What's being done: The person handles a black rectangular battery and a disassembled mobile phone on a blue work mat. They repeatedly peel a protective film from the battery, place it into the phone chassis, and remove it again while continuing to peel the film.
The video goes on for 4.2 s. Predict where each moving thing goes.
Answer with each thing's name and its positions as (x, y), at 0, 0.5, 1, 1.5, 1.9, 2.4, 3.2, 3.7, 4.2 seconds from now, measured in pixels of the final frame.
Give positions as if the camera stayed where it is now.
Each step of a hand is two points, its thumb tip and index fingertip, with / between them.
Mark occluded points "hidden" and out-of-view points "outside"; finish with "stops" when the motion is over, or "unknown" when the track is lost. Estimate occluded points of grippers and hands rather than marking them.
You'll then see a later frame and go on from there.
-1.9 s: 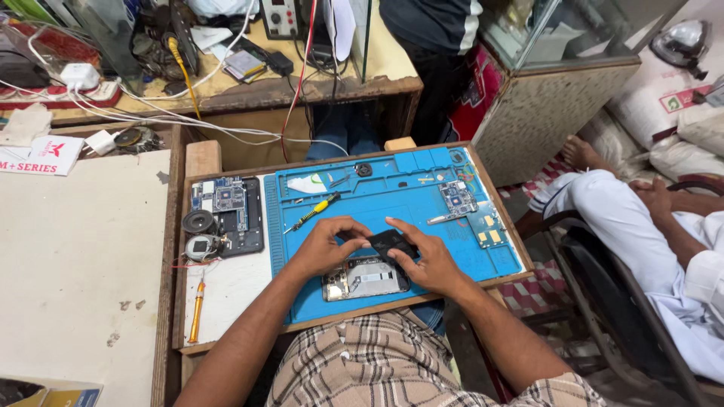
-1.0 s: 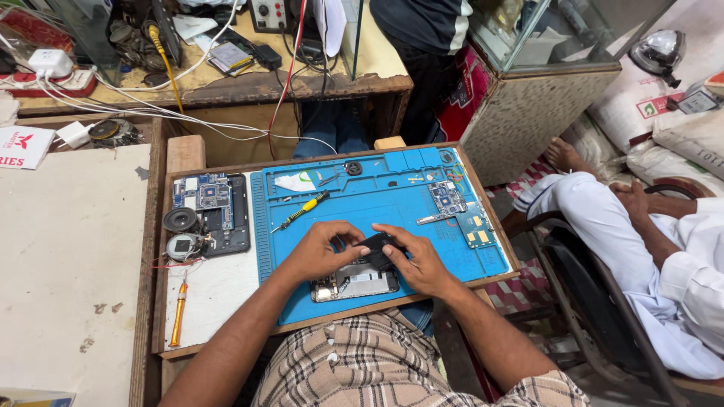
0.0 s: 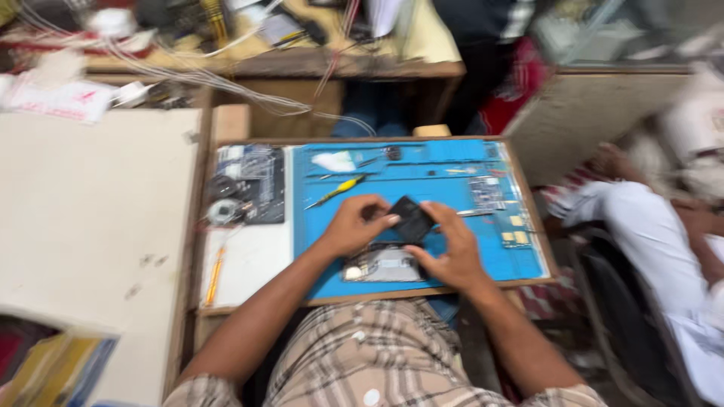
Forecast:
left hand: (393, 223)/(389, 218) (397, 225)/(400, 192) (398, 227)/(403, 214) (399, 224)/(401, 219) (400, 223)/(400, 219) (396, 212)/(396, 210) (396, 218)/(394, 213) (400, 222)/(391, 220) (398, 219)/(394, 219)
right hand: (404, 250)/(422, 203) (413, 248)/(422, 204) (422, 246)/(424, 216) (443, 222)/(416, 232) (448, 219)/(416, 231) (422, 235)/(413, 234) (420, 240)/(420, 230) stops

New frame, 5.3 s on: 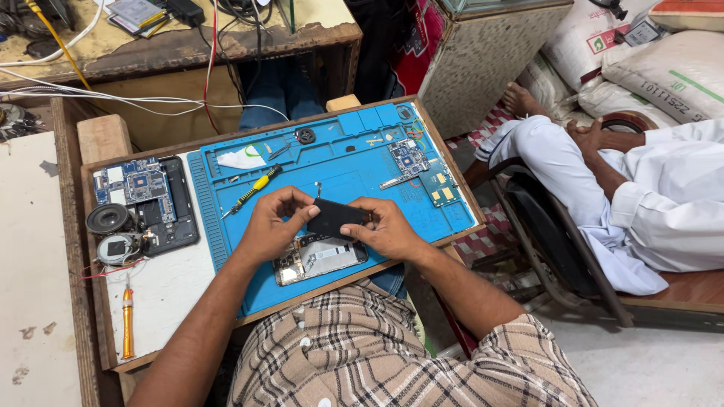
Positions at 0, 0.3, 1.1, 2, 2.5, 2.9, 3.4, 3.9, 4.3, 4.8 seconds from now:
left hand: (316, 210)/(313, 208) (317, 210)/(314, 210) (316, 215)/(316, 205) (315, 218)/(315, 211) (313, 222)/(313, 215) (315, 224)/(312, 213) (317, 225)/(312, 217) (313, 225)/(310, 217) (314, 231)/(307, 221) (317, 230)/(310, 218)
right hand: (344, 230)/(341, 219) (346, 228)/(343, 217) (353, 221)/(352, 215) (349, 221)/(347, 213) (353, 220)/(346, 215) (355, 217)/(345, 214) (352, 220)/(344, 216) (353, 217)/(342, 214) (353, 215)/(340, 213) (345, 227)/(339, 217)

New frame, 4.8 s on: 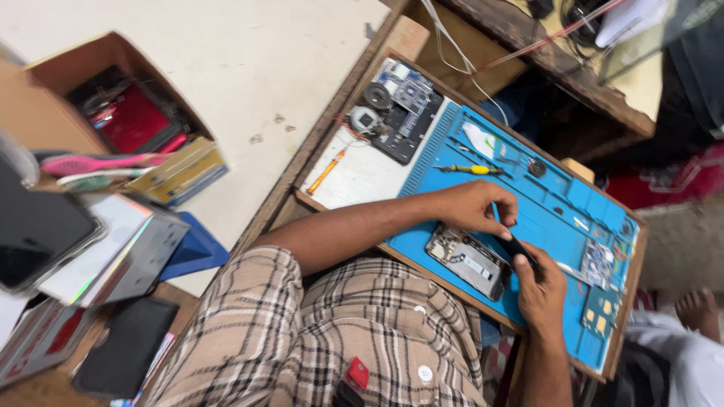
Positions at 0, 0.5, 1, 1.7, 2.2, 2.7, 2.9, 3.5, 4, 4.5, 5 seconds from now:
black rectangular phone battery: (518, 251) (519, 257) (521, 260) (513, 256) (510, 242) (504, 245) (504, 244) (505, 242) (502, 244) (509, 244) (502, 246)
left hand: (506, 240)/(507, 226) (503, 248)/(502, 233) (535, 335)/(537, 343) (493, 235)/(523, 242) (490, 306)/(521, 314) (534, 328)/(539, 298) (511, 273)/(513, 252) (529, 275)/(522, 257) (525, 253)/(518, 239) (564, 387)/(590, 362) outside
right hand: (519, 259)/(516, 246) (513, 260)/(516, 244) (520, 265)/(519, 246) (514, 263)/(513, 246) (499, 276)/(512, 242) (508, 257)/(506, 236) stops

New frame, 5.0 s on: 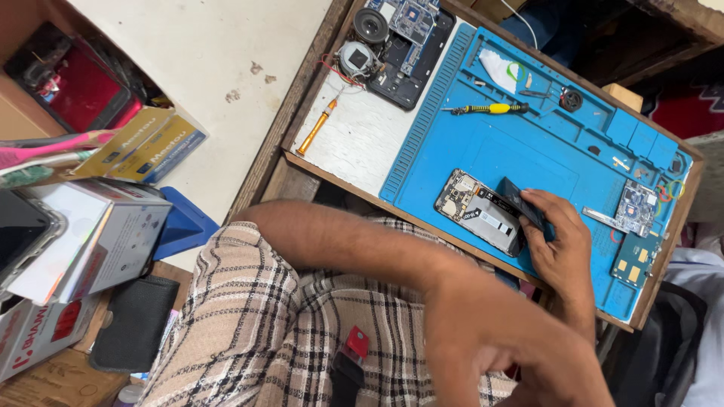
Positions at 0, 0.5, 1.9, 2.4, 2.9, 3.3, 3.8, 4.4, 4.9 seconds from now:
black rectangular phone battery: (521, 205) (529, 209) (517, 211) (518, 211) (513, 219) (522, 217) (499, 222) (494, 218) (491, 219)
left hand: outside (488, 99)/(601, 167) (549, 179)/(577, 144) (530, 152)/(533, 157) (489, 140)/(585, 145) (505, 133)/(566, 132) (532, 147)/(547, 141) (530, 160)/(544, 150) (534, 164)/(546, 154)
right hand: (526, 220)/(527, 195) (526, 226)/(533, 198) (507, 236)/(523, 200) (506, 234)/(523, 200) (502, 240)/(525, 200) (505, 242)/(534, 196) (489, 250)/(500, 213) (481, 248)/(493, 214) (469, 239)/(489, 210)

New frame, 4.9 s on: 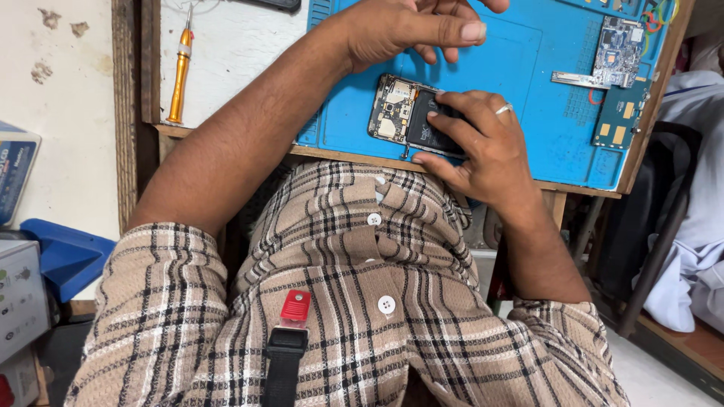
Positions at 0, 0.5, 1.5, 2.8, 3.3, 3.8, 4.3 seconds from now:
left hand: (479, 39)/(495, 10) (484, 42)/(495, 6) (484, 43)/(487, 10) (481, 41)/(487, 7) (480, 36)/(487, 2) (477, 40)/(484, 8) (461, 32)/(465, 27)
right hand: (417, 158)/(433, 115) (402, 145)/(417, 129) (399, 144)/(405, 130) (443, 120)/(449, 101) (434, 156)/(447, 109) (451, 173)/(488, 112) (439, 173)/(478, 110)

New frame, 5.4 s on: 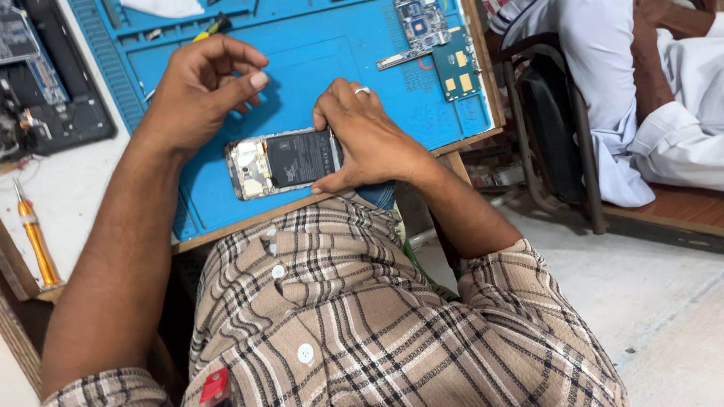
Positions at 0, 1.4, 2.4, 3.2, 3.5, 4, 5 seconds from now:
black rectangular phone battery: (299, 158) (292, 113) (302, 122) (307, 122) (313, 121) (309, 116) (306, 108)
left hand: (263, 81)/(261, 65) (300, 113)/(298, 103) (313, 173)/(305, 123) (297, 108)/(322, 104) (318, 121)/(321, 115) (314, 123)/(316, 104) (309, 118)/(300, 112)
right hand: (319, 190)/(320, 124) (331, 100)/(327, 97) (337, 118)/(344, 113) (347, 96)/(340, 87) (337, 105)/(342, 93) (330, 98)/(334, 89) (328, 93)/(331, 85)

